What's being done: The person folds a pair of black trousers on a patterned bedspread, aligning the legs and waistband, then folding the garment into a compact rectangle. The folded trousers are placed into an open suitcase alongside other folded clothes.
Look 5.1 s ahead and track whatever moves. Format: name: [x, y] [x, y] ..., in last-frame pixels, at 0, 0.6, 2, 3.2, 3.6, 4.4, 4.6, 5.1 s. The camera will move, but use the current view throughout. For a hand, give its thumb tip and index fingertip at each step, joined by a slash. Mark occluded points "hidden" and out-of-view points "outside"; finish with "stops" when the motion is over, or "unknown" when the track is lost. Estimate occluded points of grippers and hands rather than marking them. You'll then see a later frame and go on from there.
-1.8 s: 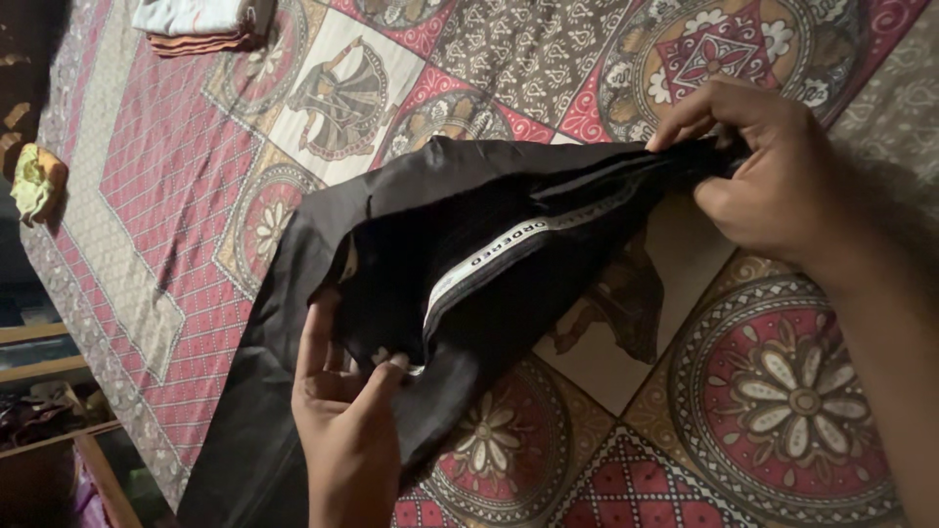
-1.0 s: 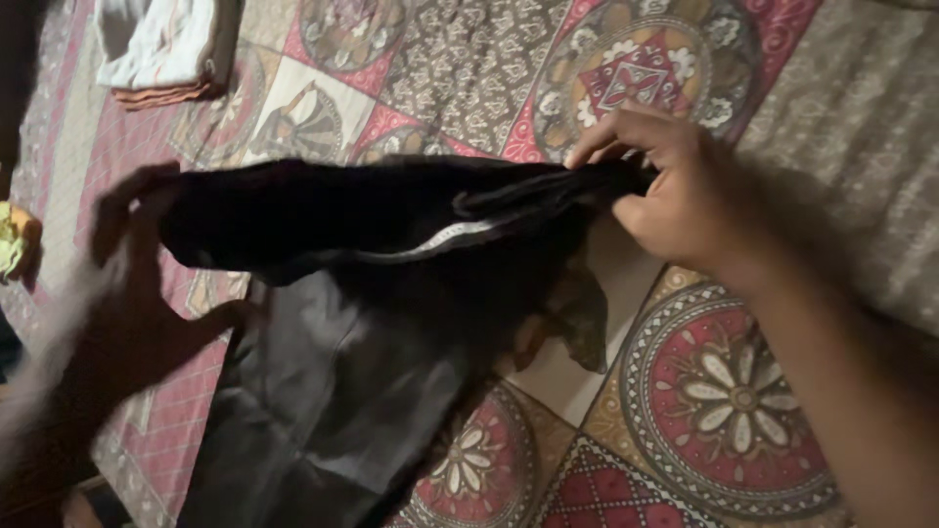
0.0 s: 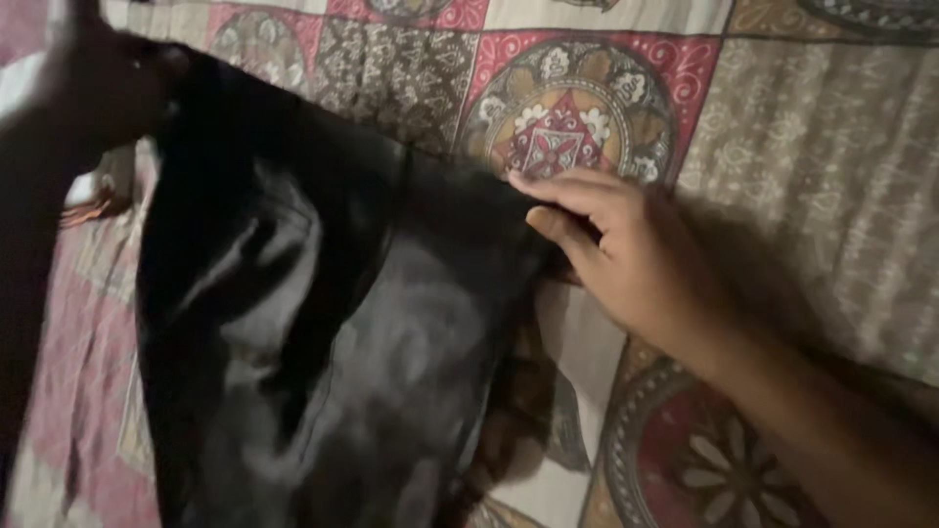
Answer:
black trousers: [330, 330] [336, 340] [357, 352] [388, 335] [388, 335] [388, 335] [388, 335] [442, 443]
left hand: [177, 67]/[148, 21] [338, 94]/[339, 73] [300, 196]/[262, 157] [255, 70]/[214, 57] [290, 82]/[283, 37] outside outside outside
right hand: [528, 225]/[515, 183] [523, 215]/[505, 179] [535, 243]/[551, 214] [503, 241]/[492, 155] [490, 218]/[477, 129] unknown

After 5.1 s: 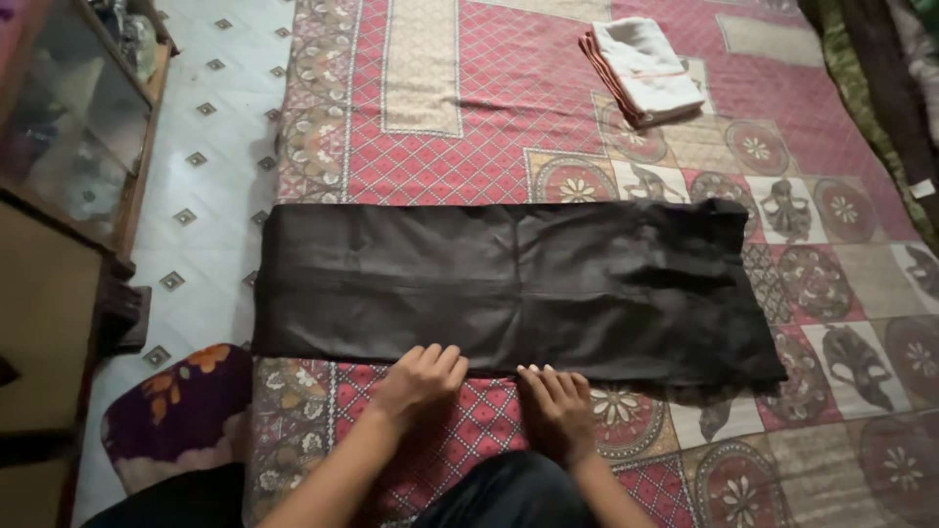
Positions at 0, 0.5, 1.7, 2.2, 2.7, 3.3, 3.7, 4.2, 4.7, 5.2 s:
black trousers: [516, 290] [518, 279] [555, 281] [558, 275] [589, 274] [603, 271] [597, 281] [591, 288] [600, 287] [593, 296]
left hand: [451, 367]/[448, 370] [274, 340]/[286, 326] [271, 292]/[305, 284] [278, 280]/[297, 262] [361, 273]/[365, 267] [475, 320]/[461, 279] [396, 276]/[363, 259] [402, 271]/[379, 267] [419, 287]/[387, 277] [406, 277]/[391, 280]
right hand: [526, 391]/[525, 365] [520, 379]/[520, 359] [420, 376]/[439, 331] [428, 365]/[446, 330] [458, 303]/[445, 297] [492, 303]/[482, 306] [468, 302]/[497, 280] [488, 315]/[522, 286] [514, 317]/[527, 292] [511, 315]/[512, 278]

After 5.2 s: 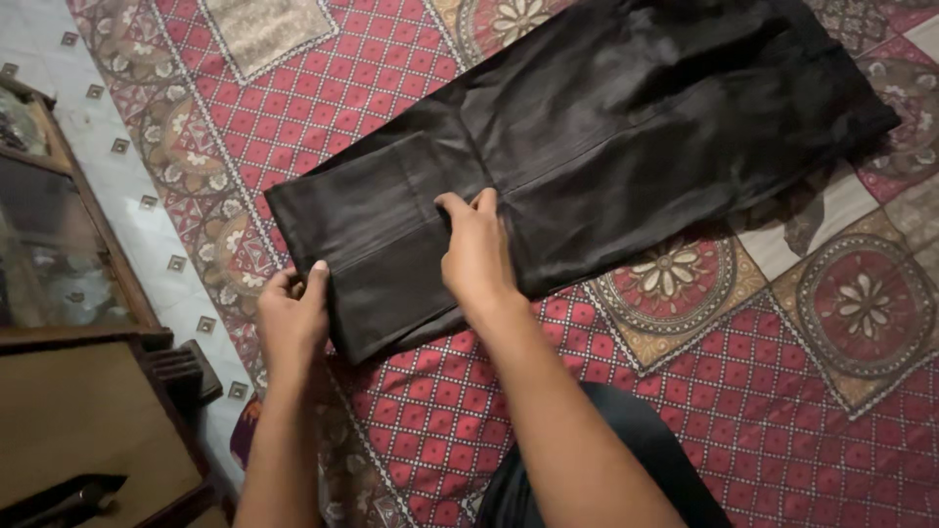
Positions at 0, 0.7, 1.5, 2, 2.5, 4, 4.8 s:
black trousers: [580, 161] [521, 173] [480, 212] [541, 217] [540, 222] [501, 239] [507, 232]
left hand: [320, 265]/[313, 275] [234, 344]/[215, 357] [167, 348]/[129, 359] [344, 268]/[312, 270] [392, 255]/[359, 253] [373, 328]/[319, 337] [360, 327]/[355, 324]
right hand: [463, 245]/[440, 200] [367, 315]/[362, 234] [326, 320]/[329, 269] [343, 254]/[311, 284] [372, 249]/[350, 280] [496, 221]/[505, 201] [478, 226]/[492, 201]

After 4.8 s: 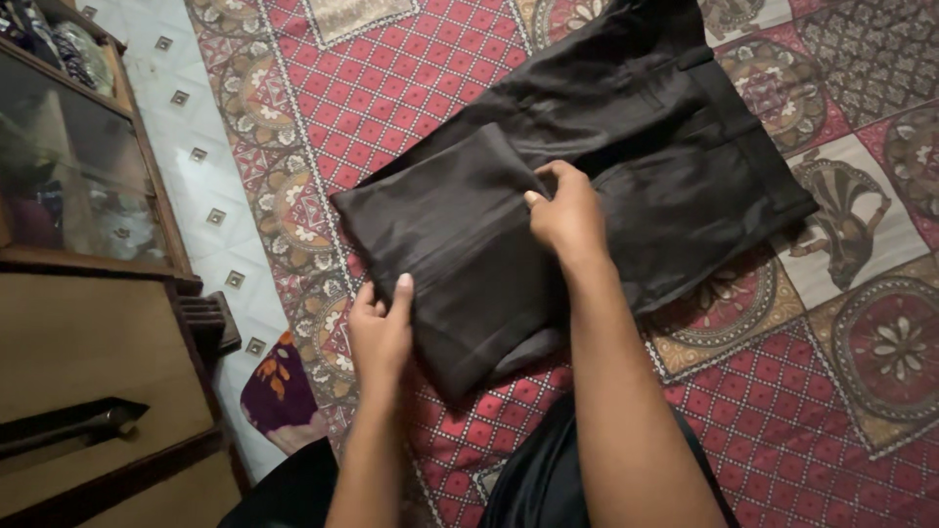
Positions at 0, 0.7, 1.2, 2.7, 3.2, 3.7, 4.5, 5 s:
black trousers: [558, 198] [545, 186] [443, 249] [483, 233] [494, 240] [486, 239] [486, 239] [474, 227]
left hand: [406, 279]/[400, 279] [430, 289]/[403, 288] [310, 351]/[279, 360] [496, 304]/[426, 258] [522, 261]/[462, 203] [565, 315]/[503, 241] [480, 454]/[490, 408] [442, 457]/[433, 431]
right hand: [527, 197]/[542, 175] [520, 195]/[532, 174] [434, 261]/[443, 245] [557, 202]/[583, 173] [556, 205]/[579, 173] [572, 180]/[585, 146] [539, 226]/[559, 184] [581, 308]/[592, 313]

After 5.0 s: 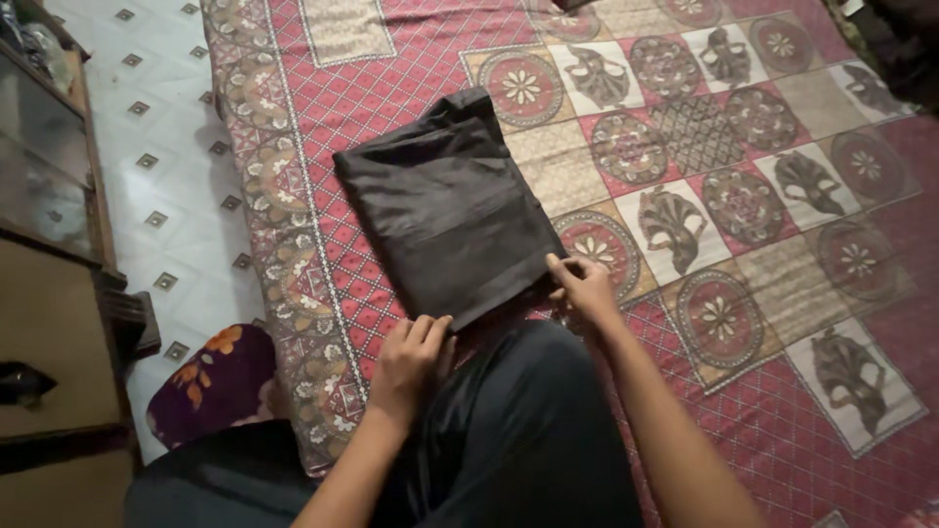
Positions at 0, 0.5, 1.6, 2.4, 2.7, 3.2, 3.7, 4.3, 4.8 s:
black trousers: [448, 213] [453, 210] [463, 223] [478, 226] [484, 222] [489, 226] [486, 230] [457, 222] [453, 221]
left hand: [449, 342]/[445, 320] [432, 347]/[437, 327] [384, 339]/[375, 319] [388, 342]/[382, 325] [391, 339]/[378, 327] [376, 349]/[379, 327] [378, 335]/[370, 324] [369, 337]/[348, 312] [380, 339]/[351, 310]
right hand: [553, 259]/[555, 270] [585, 252]/[576, 256] [538, 301]/[538, 315] [542, 307]/[540, 294] [555, 295]/[560, 294] [571, 293]/[571, 307] [544, 271]/[552, 278] [526, 292]/[524, 276] [526, 292]/[526, 276]

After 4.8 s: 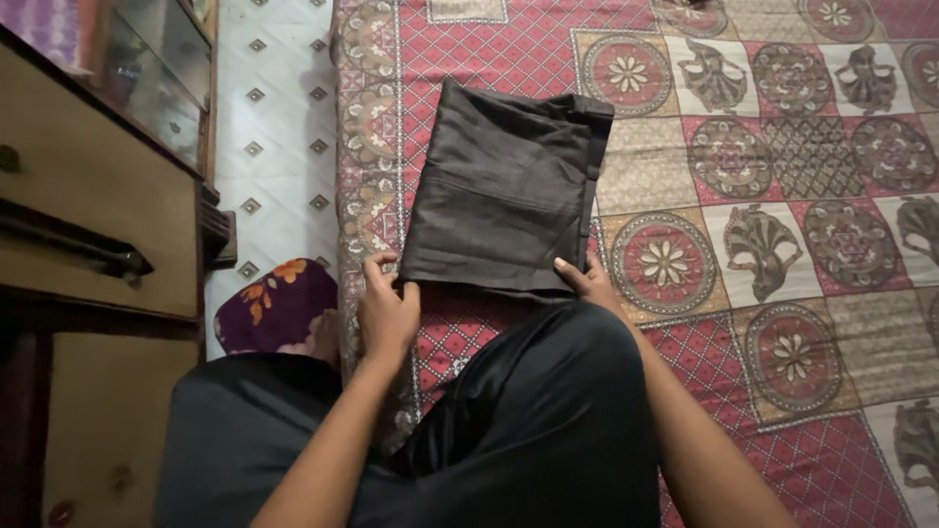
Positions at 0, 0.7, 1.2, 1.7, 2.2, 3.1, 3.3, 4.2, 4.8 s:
black trousers: [503, 191] [494, 185] [480, 181] [487, 184] [482, 181] [488, 189] [493, 181] [500, 187] [544, 192]
left hand: [411, 280]/[388, 250] [436, 282]/[386, 279] [451, 278]/[447, 301] [475, 265]/[489, 265] [435, 275]/[438, 298] [431, 277]/[417, 287] [406, 273]/[374, 247] [439, 241]/[394, 212] [498, 255]/[475, 253]
right hand: [561, 263]/[564, 248] [564, 264]/[549, 261] [552, 282]/[542, 263] [563, 258]/[547, 262] [553, 298]/[545, 263] [553, 274]/[546, 275] [547, 274]/[540, 271] [558, 278]/[553, 265] [651, 232]/[669, 233]

